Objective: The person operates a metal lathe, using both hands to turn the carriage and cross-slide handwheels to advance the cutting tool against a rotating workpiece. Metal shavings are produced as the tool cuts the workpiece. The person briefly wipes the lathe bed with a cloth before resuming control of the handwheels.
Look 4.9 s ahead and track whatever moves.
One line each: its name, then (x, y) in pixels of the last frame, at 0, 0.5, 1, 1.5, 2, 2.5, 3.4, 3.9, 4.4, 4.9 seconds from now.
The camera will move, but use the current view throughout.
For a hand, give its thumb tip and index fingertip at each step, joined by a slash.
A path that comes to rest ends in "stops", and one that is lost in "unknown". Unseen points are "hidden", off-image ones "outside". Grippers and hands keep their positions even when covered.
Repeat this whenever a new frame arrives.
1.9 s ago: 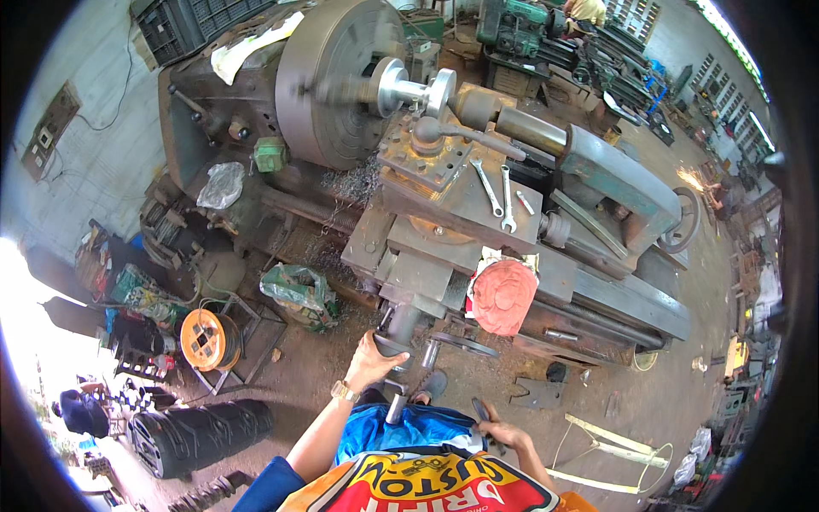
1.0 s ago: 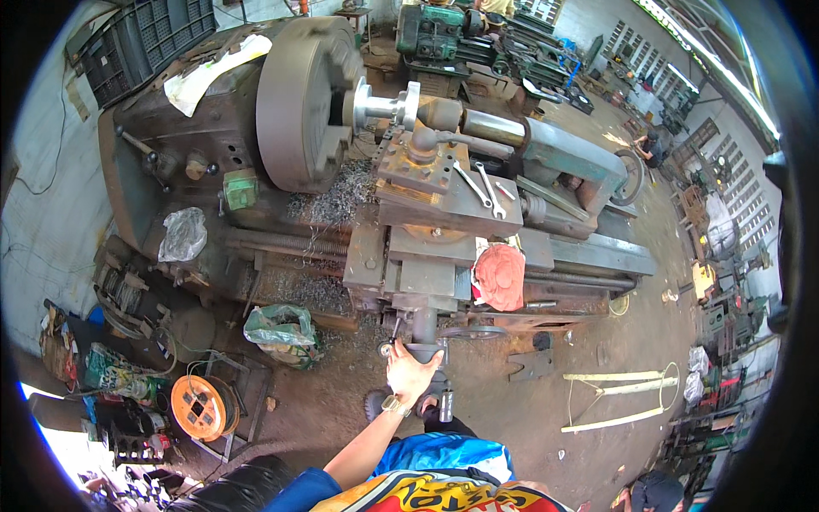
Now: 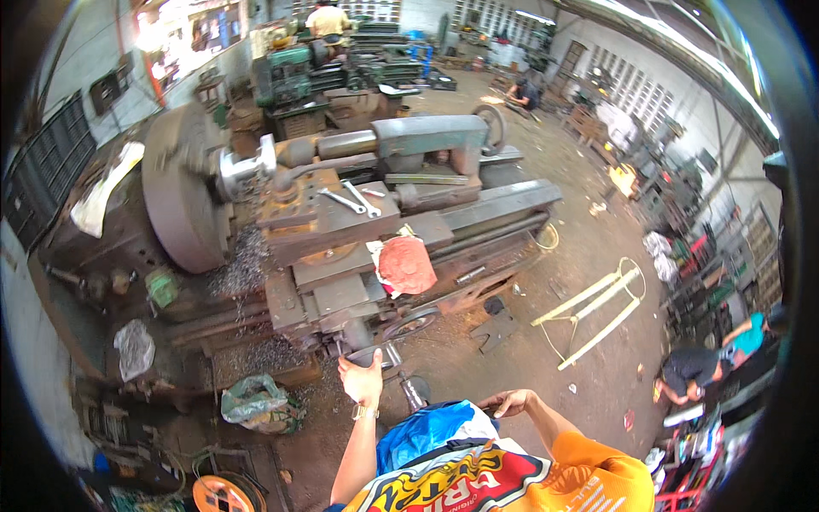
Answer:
red cloth cap: (406, 265) (406, 265) (406, 265) (406, 265) (398, 269) (513, 277) (442, 225) (392, 269) (403, 259) (456, 249)
left hand: (380, 353)/(339, 357) (375, 355)/(335, 358) (370, 354)/(332, 357) (364, 360)/(326, 365) (357, 367)/(325, 368) (359, 367)/(326, 368) (363, 365)/(328, 368) (364, 367)/(329, 370) (370, 368)/(333, 369) (374, 370)/(336, 370)
right hand: (492, 418)/(470, 414) (461, 416)/(461, 412) (692, 400)/(685, 403) unknown

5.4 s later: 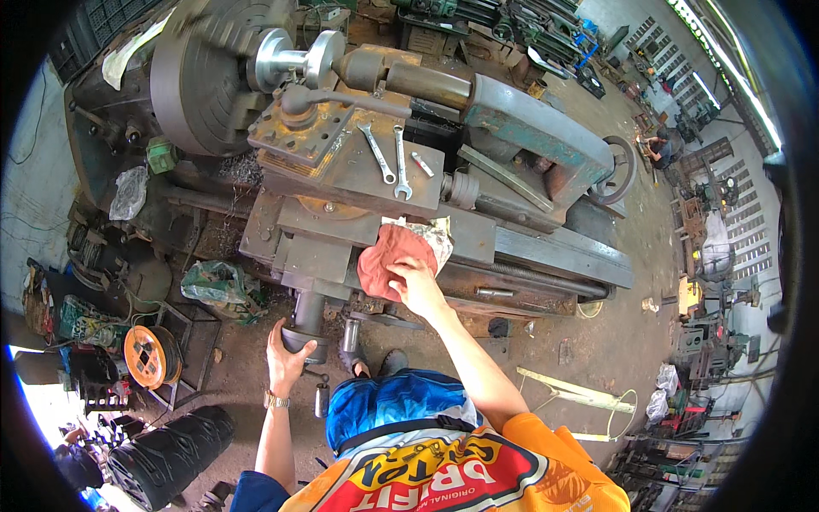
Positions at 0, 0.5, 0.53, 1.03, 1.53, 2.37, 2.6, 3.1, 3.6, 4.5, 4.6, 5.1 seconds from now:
left hand: (314, 345)/(281, 320) (318, 344)/(282, 320) (318, 344)/(282, 320) (350, 313)/(338, 290) (381, 274)/(382, 264) (388, 276)/(391, 264) (380, 275)/(386, 268) (374, 274)/(377, 271) (406, 281)/(404, 258) (338, 308)/(338, 291) (299, 318)/(295, 304) (311, 352)/(287, 329)
right hand: (398, 275)/(395, 265) (428, 263)/(427, 256) (428, 263)/(426, 256) (430, 258)/(430, 255) (442, 262)/(439, 261) (414, 244)/(413, 241) (416, 241)/(414, 237) (415, 240)/(416, 236) (415, 235)/(414, 235) (531, 271)/(533, 265) (506, 274)/(508, 271) (408, 295)/(415, 281)

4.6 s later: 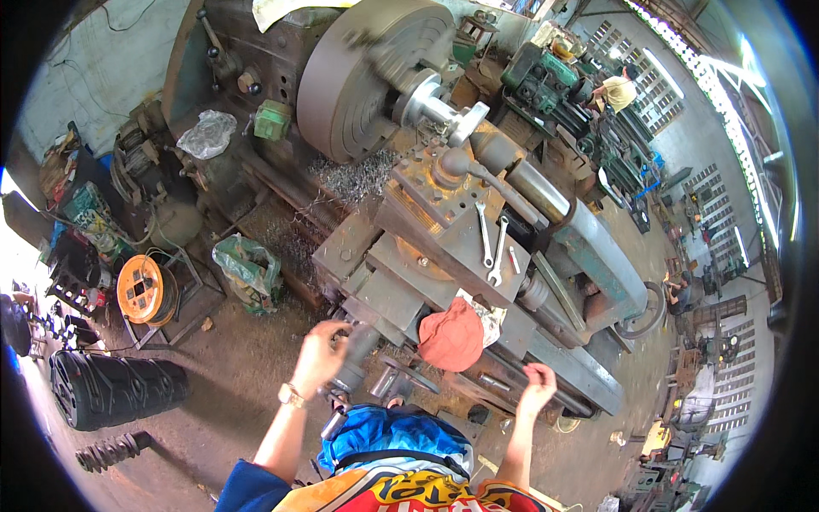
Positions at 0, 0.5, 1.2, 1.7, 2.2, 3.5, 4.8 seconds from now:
left hand: (348, 343)/(349, 329) (340, 377)/(318, 345) (341, 386)/(320, 362) (350, 385)/(319, 363) (358, 383)/(325, 364) (353, 376)/(332, 349) unknown
right hand: (530, 371)/(533, 369) (445, 360)/(456, 350) (431, 359)/(452, 349) (437, 360)/(458, 349) (441, 357)/(469, 341) (462, 341)/(483, 336) (426, 370)/(443, 393)

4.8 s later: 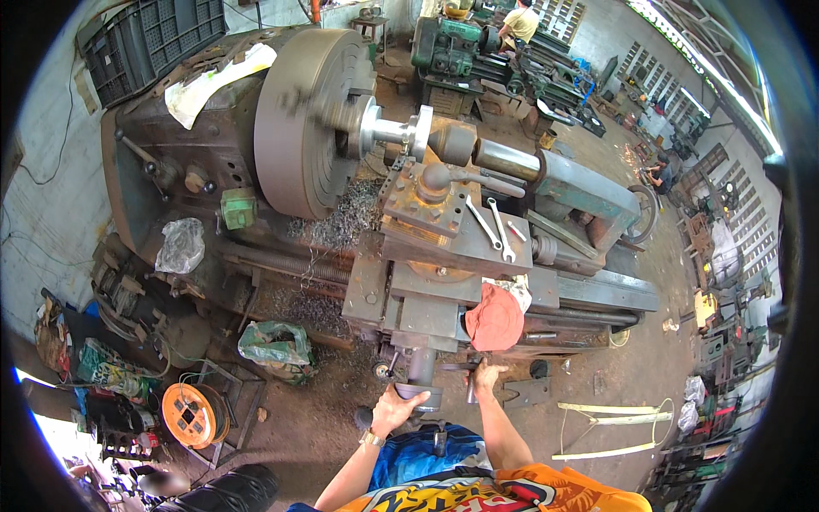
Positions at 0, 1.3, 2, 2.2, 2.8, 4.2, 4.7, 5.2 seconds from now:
cross-slide handwheel with dial: hidden (417, 396) (416, 397) (416, 397) (416, 398) (425, 381) (416, 397) (415, 396)
large carriage handwheel: (471, 366) (466, 368) (468, 368) (468, 367) (468, 367) (505, 369) (469, 367) (468, 365)
right hand: (480, 357)/(504, 369) (484, 359)/(489, 365) (491, 358)/(486, 365) (492, 358)/(486, 365) (493, 358)/(485, 365) (507, 346)/(496, 354) (497, 358)/(487, 366) (496, 357)/(485, 366)

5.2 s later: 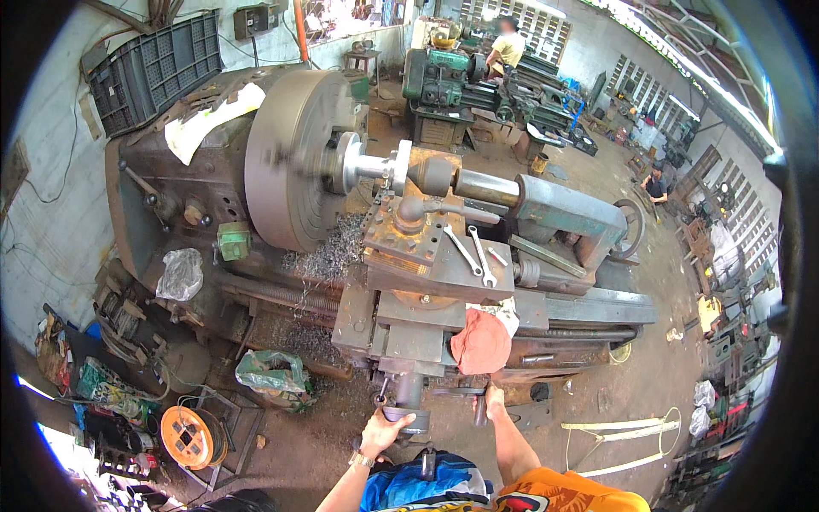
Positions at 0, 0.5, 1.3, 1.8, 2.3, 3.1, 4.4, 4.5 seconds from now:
large carriage handwheel: (462, 390) (460, 392) (463, 392) (464, 392) (465, 393) (463, 393) (470, 403) (483, 400)
left hand: (413, 419)/(386, 406) (413, 419)/(387, 408) (415, 419)/(391, 414) (416, 418)/(391, 414) (417, 418)/(392, 414) (416, 418)/(391, 414) (417, 427)/(388, 421) (422, 424)/(393, 421)
right hand: (490, 381)/(479, 391) (491, 382)/(479, 392) (491, 384)/(482, 393) (495, 383)/(483, 392) (496, 383)/(483, 393) (497, 385)/(483, 394) (498, 396)/(485, 403) (503, 391)/(490, 400)

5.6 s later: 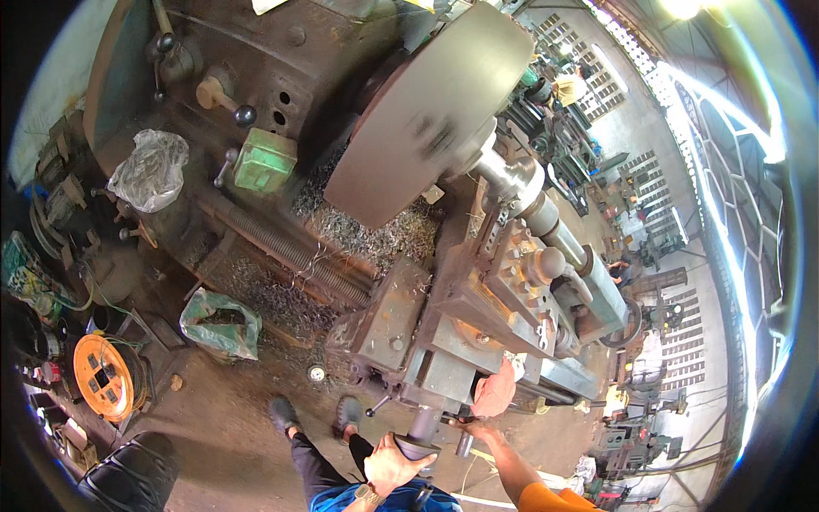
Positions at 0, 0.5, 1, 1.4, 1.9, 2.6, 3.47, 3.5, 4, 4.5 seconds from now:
cross-slide handwheel with dial: (416, 449) (408, 450) (393, 446) (388, 446) (393, 445) (397, 446) (397, 445) (397, 446) (398, 447) hidden
large carriage handwheel: (465, 424) (455, 419) (444, 419) (438, 420) (438, 416) stops
left hand: (435, 458)/(393, 442) (425, 457)/(383, 438) (407, 452)/(370, 433) (400, 450)/(368, 431) (406, 449)/(371, 431) (412, 450)/(376, 433) stops
right hand: (448, 424)/(458, 420) (442, 425)/(450, 418) (441, 425)/(446, 409) stops

